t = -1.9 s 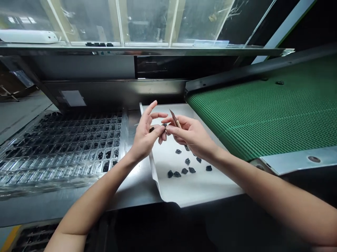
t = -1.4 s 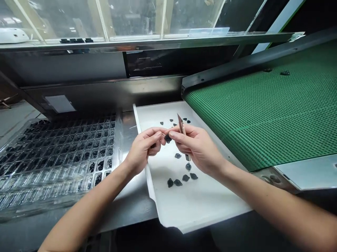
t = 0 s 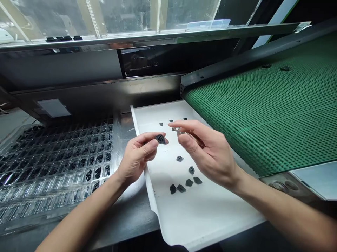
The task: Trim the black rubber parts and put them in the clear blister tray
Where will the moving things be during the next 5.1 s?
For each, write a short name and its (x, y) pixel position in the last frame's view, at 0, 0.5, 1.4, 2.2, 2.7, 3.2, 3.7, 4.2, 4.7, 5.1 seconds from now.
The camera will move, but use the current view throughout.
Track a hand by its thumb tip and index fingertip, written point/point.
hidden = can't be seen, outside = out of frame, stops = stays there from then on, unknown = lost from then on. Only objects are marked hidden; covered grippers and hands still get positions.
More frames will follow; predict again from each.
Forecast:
metal trimming knife: (192, 135) (175, 146) (175, 145) (183, 140) (167, 159) (177, 150) (183, 139) (187, 140) (173, 146) (173, 147)
black rubber part: (161, 139) (159, 139) (159, 140) (157, 138) (155, 141) (154, 139) hidden hidden hidden (151, 147)
black rubber part: hidden hidden hidden (146, 151) (152, 155) (156, 154) (165, 148) (164, 148) (161, 143) (161, 143)
left hand: (160, 140)/(164, 135) (159, 138)/(159, 135) (158, 139)/(159, 138) (154, 135)/(158, 137) (153, 137)/(154, 139) (151, 138)/(152, 138) (163, 143)/(166, 141) (164, 145)/(165, 141) (160, 144)/(158, 140) (162, 148)/(158, 140)
right hand: (176, 137)/(169, 127) (169, 145)/(162, 127) (168, 147)/(161, 133) (176, 142)/(170, 125) (156, 162)/(158, 153) (161, 152)/(161, 150) (164, 145)/(168, 148) (168, 143)/(177, 137) (169, 147)/(161, 137) (168, 148)/(161, 135)

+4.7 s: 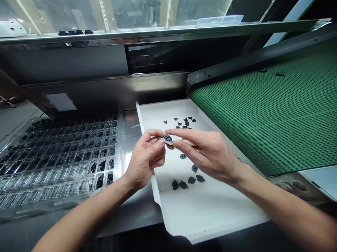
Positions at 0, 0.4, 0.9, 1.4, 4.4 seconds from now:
metal trimming knife: (180, 142) (180, 142) (182, 142) (183, 143) (186, 148)
left hand: (167, 139)/(164, 136) (170, 143)/(165, 135) (168, 141)/(166, 135) (168, 142)/(166, 136) (82, 167)/(83, 164)
right hand: (175, 143)/(168, 133) (175, 143)/(168, 131) (177, 144)/(169, 131) (177, 143)/(169, 131) (175, 152)/(177, 148)

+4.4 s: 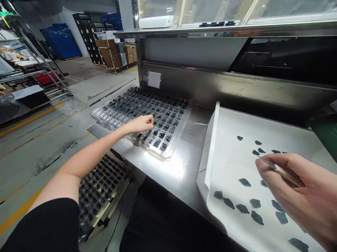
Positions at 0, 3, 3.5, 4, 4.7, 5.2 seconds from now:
bunch of small black rubber pieces: (274, 151) (274, 151) (274, 151) (274, 151) (274, 151) (267, 152)
left hand: (151, 126)/(151, 125) (147, 120)/(145, 119) (142, 127)/(142, 126) (153, 123)/(150, 120) (282, 165)/(292, 151) (276, 160)/(264, 153)

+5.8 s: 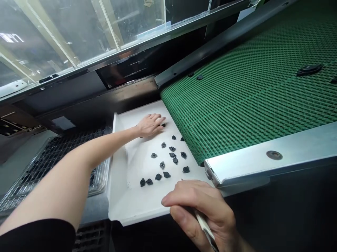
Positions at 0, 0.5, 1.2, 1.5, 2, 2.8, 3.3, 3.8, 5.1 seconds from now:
metal trimming knife: (205, 228) (206, 235) (195, 244) (189, 241) (165, 173) (141, 146) (136, 140) (134, 138) (141, 137)
bunch of small black rubber pieces: hidden hidden hidden hidden (99, 134) (74, 226) (79, 218) (77, 211) hidden
bunch of small black rubber pieces: hidden hidden (130, 147) (130, 147) (130, 147) (130, 147) (133, 147) (133, 146) (134, 139)
left hand: (163, 128)/(164, 120) (147, 134)/(141, 130) (144, 132)/(141, 131) (145, 128)/(141, 130) (95, 122)/(95, 127) (78, 201)/(80, 221) (83, 195)/(85, 214) (81, 187)/(83, 204) (87, 191)/(107, 199)
right hand: (172, 203)/(167, 204) (173, 205)/(166, 206) (166, 209)/(164, 212) (163, 208)/(161, 213) (143, 172)/(146, 174) (129, 152)/(132, 141) (135, 144)/(137, 141) (136, 144)/(136, 139) (126, 134)/(128, 131)

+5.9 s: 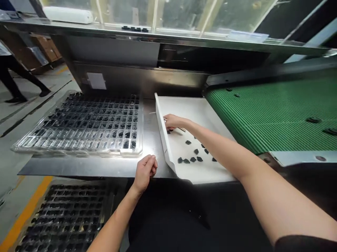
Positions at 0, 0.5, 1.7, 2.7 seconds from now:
metal trimming knife: (178, 128) (176, 125) (236, 87) (204, 84)
bunch of small black rubber pieces: hidden (150, 164) (179, 113) (176, 118)
left hand: (154, 155)/(155, 166) (155, 151)/(153, 161) (181, 102)/(185, 108) (179, 105)/(187, 107)
right hand: (162, 128)/(163, 126) (162, 127)/(164, 126) (228, 96)/(232, 94) (204, 92)/(199, 91)

